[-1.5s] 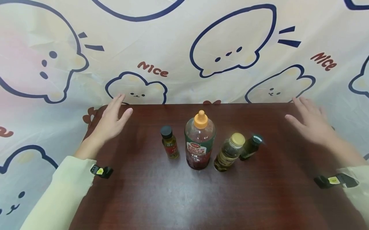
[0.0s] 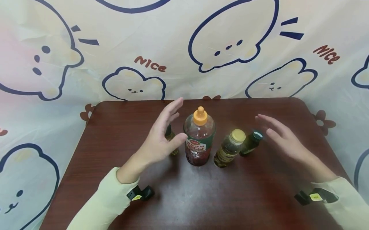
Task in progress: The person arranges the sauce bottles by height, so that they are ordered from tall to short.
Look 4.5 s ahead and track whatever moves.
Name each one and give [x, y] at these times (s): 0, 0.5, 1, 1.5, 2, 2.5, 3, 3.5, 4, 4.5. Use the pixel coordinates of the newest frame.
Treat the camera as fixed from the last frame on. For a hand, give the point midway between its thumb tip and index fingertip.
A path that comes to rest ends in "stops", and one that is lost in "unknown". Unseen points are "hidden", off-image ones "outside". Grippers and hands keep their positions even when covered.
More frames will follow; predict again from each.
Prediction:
large red sauce bottle with orange nozzle: [199, 140] [199, 140] [199, 140] [199, 139] [199, 139] [200, 138] [201, 135] [202, 118] [196, 99] [183, 93]
left hand: [180, 115] [197, 123] [200, 125] [201, 127] [200, 126] [202, 126] [203, 122] [205, 102] [196, 75] [182, 68]
right hand: [258, 123] [249, 132] [246, 136] [244, 139] stops

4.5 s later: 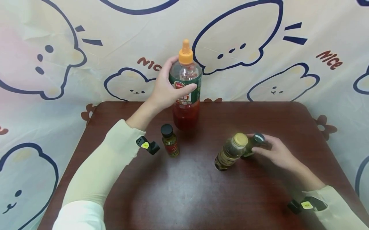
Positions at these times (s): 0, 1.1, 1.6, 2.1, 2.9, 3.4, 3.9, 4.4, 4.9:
large red sauce bottle with orange nozzle: [186, 95] [172, 96] [169, 97] stops
left hand: [186, 70] [170, 73] [165, 75] [163, 76] [161, 77] [161, 77] [160, 77] [144, 74] [132, 80]

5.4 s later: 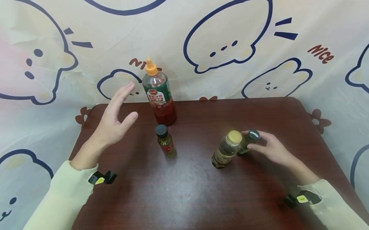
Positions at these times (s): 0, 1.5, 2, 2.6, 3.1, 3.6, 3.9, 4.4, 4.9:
oil bottle with yellow cap: [225, 151] [225, 151] [225, 151] [225, 151] [225, 151] [227, 150] [227, 149] [225, 145] [215, 131]
left hand: [133, 98] [195, 120] [213, 135] [223, 145] [228, 146] [229, 148] [229, 147] [227, 143] [216, 128]

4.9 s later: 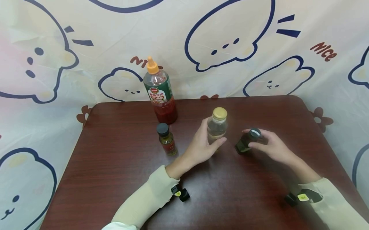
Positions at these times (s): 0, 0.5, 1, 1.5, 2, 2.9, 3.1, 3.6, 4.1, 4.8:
oil bottle with yellow cap: [216, 130] [205, 119] [200, 108] [198, 101] [197, 97] stops
left hand: [217, 127] [205, 116] [199, 104] [196, 97] [194, 93] [194, 92] [192, 93] [197, 104] [201, 110] [211, 117]

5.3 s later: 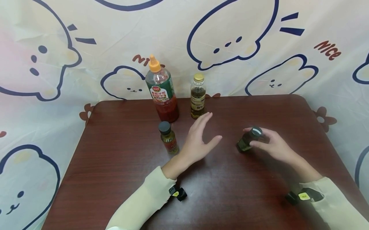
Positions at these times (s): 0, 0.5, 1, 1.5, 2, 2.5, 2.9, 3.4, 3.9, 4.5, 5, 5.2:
left hand: [213, 125] [211, 133] [203, 143] [189, 153] [169, 156] [156, 142] [161, 135] [167, 132] [171, 133] [172, 137] [175, 136] [177, 134]

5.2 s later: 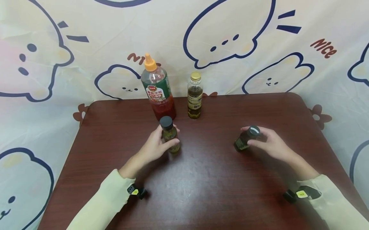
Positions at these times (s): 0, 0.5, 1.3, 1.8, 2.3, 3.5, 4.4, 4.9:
small black-capped bottle with red label: [170, 135] [182, 127] [205, 114] [216, 105] [220, 100] [222, 98] stops
left hand: [174, 134] [186, 126] [210, 110] [220, 103] [223, 98] [224, 95] stops

